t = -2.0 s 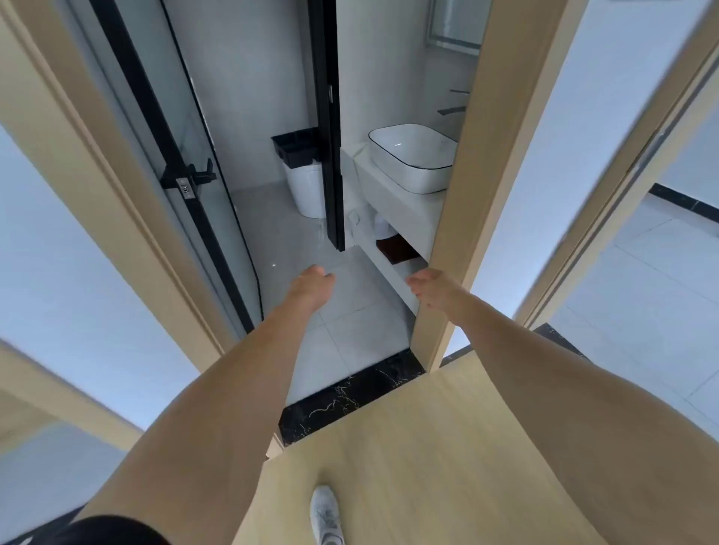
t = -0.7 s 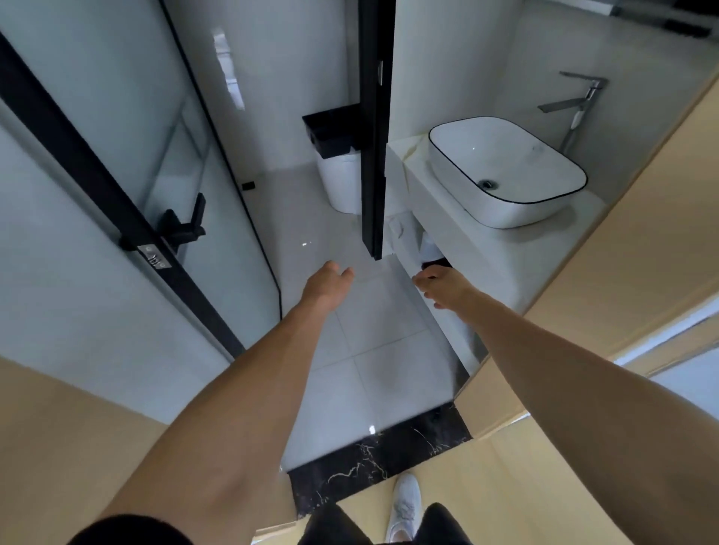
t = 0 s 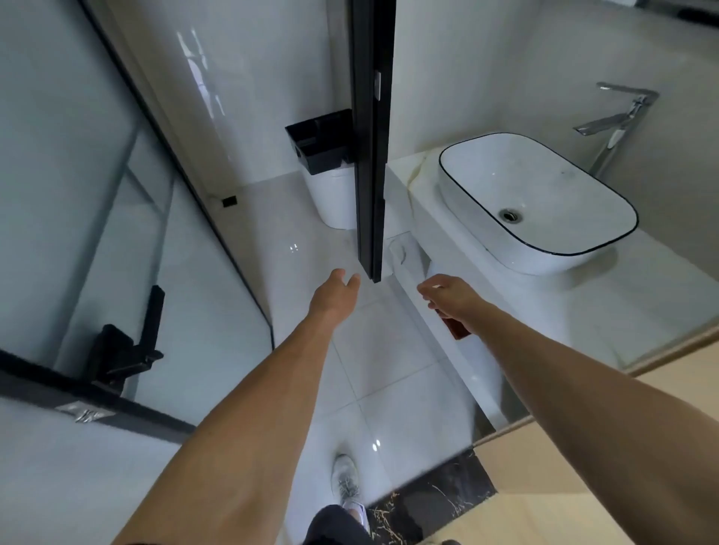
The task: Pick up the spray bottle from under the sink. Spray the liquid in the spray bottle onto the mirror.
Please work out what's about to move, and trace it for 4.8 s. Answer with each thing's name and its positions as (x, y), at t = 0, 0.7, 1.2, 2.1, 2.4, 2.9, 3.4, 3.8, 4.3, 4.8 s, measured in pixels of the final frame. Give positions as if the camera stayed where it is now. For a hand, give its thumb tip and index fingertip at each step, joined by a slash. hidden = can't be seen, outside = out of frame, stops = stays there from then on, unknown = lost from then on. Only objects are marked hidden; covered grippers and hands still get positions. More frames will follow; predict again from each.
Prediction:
white spray bottle with green trigger: (439, 275) (439, 275) (439, 275) (438, 268) (426, 273) (367, 269) (339, 192) (370, 5) outside outside
left hand: (355, 272)/(340, 268) (362, 250)/(354, 248) (393, 258)/(391, 253) (416, 260)/(430, 265) (403, 261)/(420, 266) (353, 269)/(360, 267) (332, 200)/(326, 188) (359, 14)/outside outside outside
right hand: (416, 286)/(421, 290) (385, 268)/(391, 265) (405, 285)/(411, 284) (431, 265)/(449, 257) (431, 266)/(438, 264) (369, 263)/(370, 260) (335, 192)/(341, 182) outside outside outside

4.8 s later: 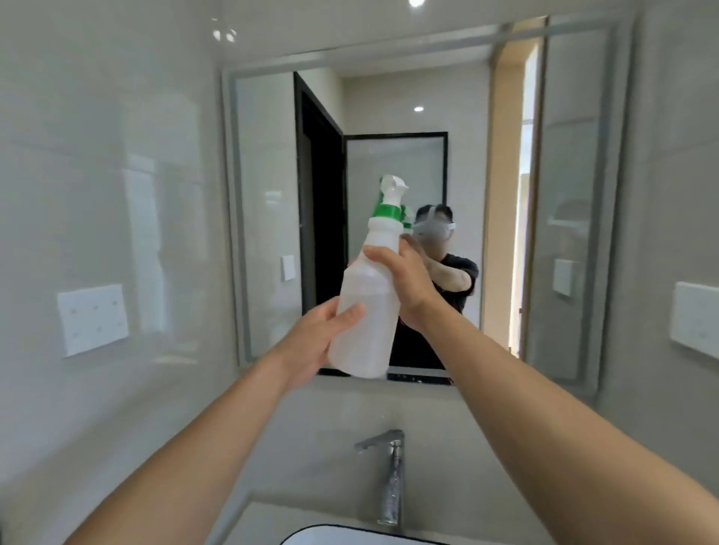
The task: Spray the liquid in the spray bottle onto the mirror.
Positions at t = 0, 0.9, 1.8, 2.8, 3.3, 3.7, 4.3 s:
white spray bottle with green trigger: (372, 292) (411, 312) (397, 334) (388, 295) (357, 264) (309, 225) (275, 234)
left hand: (366, 306)/(371, 303) (382, 281)/(377, 301) (362, 203)/(367, 221) (413, 303)/(403, 277) (370, 239)/(341, 200) (324, 176)/(303, 152) (284, 172)/(264, 159)
right hand: (362, 253)/(364, 248) (396, 255)/(396, 257) (376, 281)/(380, 283) (376, 231)/(385, 236) (332, 314)/(349, 263) (277, 275)/(312, 215) (246, 280)/(283, 232)

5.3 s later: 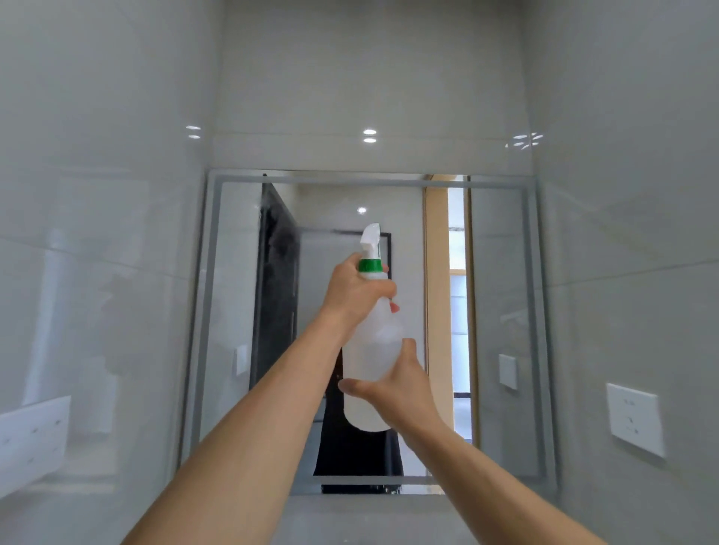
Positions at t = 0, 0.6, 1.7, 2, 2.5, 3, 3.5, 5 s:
white spray bottle with green trigger: (373, 339) (476, 346) (500, 447) (494, 458) (406, 453) (320, 447) (265, 454) outside
left hand: (392, 295)/(384, 276) (496, 303)/(486, 285) (519, 400)/(505, 376) (512, 409)/(495, 382) (421, 406)/(409, 384) (342, 393)/(331, 369) (280, 399)/(267, 372) (210, 535)/(204, 506)
right hand: (338, 383)/(382, 341) (445, 386)/(489, 351) (467, 499)/(510, 447) (468, 515)/(507, 460) (381, 511)/(416, 452) (291, 510)/(331, 446) (232, 522)/(276, 452) outside

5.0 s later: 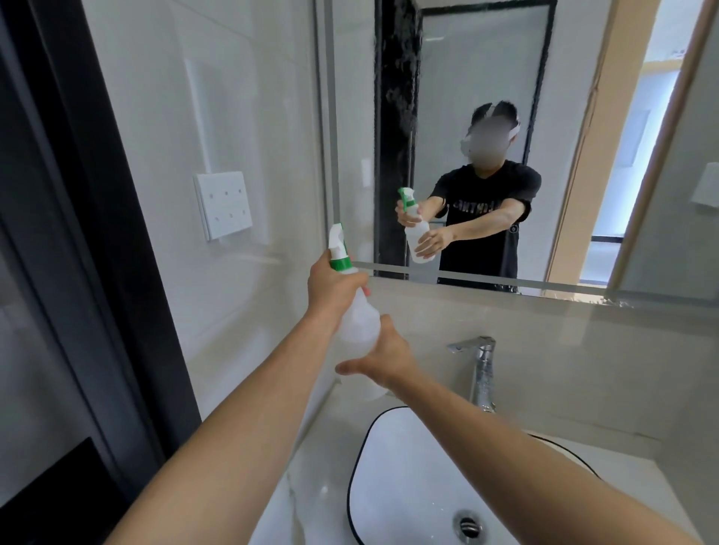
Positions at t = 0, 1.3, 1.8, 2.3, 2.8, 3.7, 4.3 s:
white spray bottle with green trigger: (356, 320) (432, 300) (518, 308) (594, 319) (661, 355) (626, 415) (531, 401)
left hand: (362, 285)/(354, 267) (450, 263)/(442, 243) (549, 267)/(537, 238) (640, 280)/(625, 249) (700, 314)/(681, 294) (662, 381)/(652, 356) (547, 367)/(541, 352)
right hand: (336, 366)/(370, 329) (405, 340)/(445, 304) (482, 347)/(532, 308) (551, 356)/(607, 322) (609, 392)/(674, 360) (578, 449)/(639, 426) (501, 439)/(544, 406)

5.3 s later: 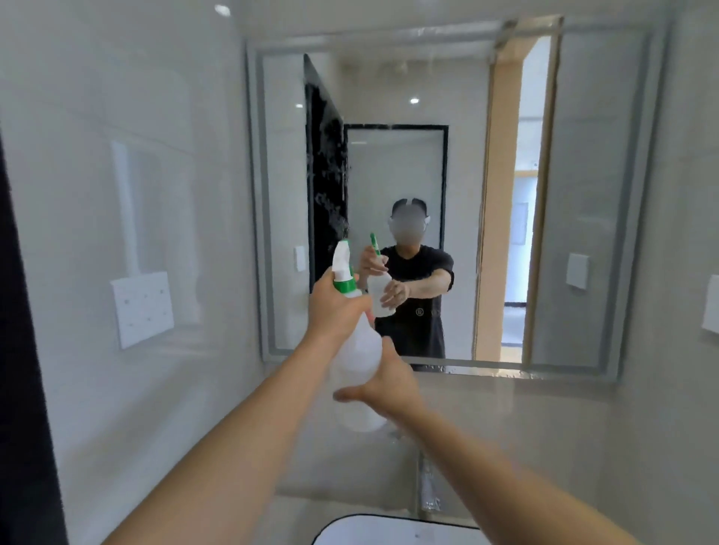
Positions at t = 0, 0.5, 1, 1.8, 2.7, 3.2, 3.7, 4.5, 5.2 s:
white spray bottle with green trigger: (357, 346) (338, 213) (360, 225) (544, 226) (482, 295) (339, 335) (287, 391) (446, 428) (644, 467)
left hand: (372, 308)/(361, 279) (360, 156)/(338, 134) (375, 164)/(356, 141) (571, 173)/(556, 135) (493, 242)/(477, 214) (351, 281)/(337, 254) (294, 335)/(282, 309) (459, 361)/(444, 326) (603, 396)/(583, 359)
right hand: (334, 396)/(366, 349) (315, 265)/(345, 216) (336, 281)/(359, 222) (491, 288)/(530, 239) (439, 346)/(472, 291) (321, 385)/(350, 327) (265, 448)/(300, 378) (408, 457)/(441, 398) (539, 485)/(574, 433)

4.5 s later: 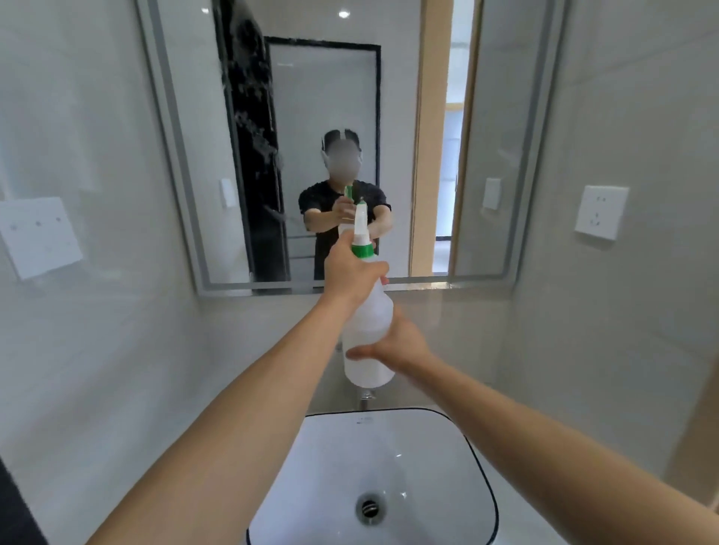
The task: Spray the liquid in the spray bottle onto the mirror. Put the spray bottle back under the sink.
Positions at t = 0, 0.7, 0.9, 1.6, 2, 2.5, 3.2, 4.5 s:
white spray bottle with green trigger: (367, 311) (492, 316) (506, 333) (553, 371) (564, 417) (557, 467) (549, 451) (549, 451)
left hand: (386, 270)/(373, 242) (500, 289)/(486, 261) (503, 312)/(490, 289) (505, 363)/(515, 381) (528, 428)/(544, 438) (528, 486)/(537, 493) (506, 442)/(513, 449) (374, 326)/(367, 325)
right hand: (346, 355)/(374, 307) (449, 361)/(479, 322) (463, 385)/(481, 342) (516, 430)/(530, 389) (531, 478)/(551, 443) (548, 538)/(554, 491) (584, 475)/(583, 452) (413, 342)/(413, 333)

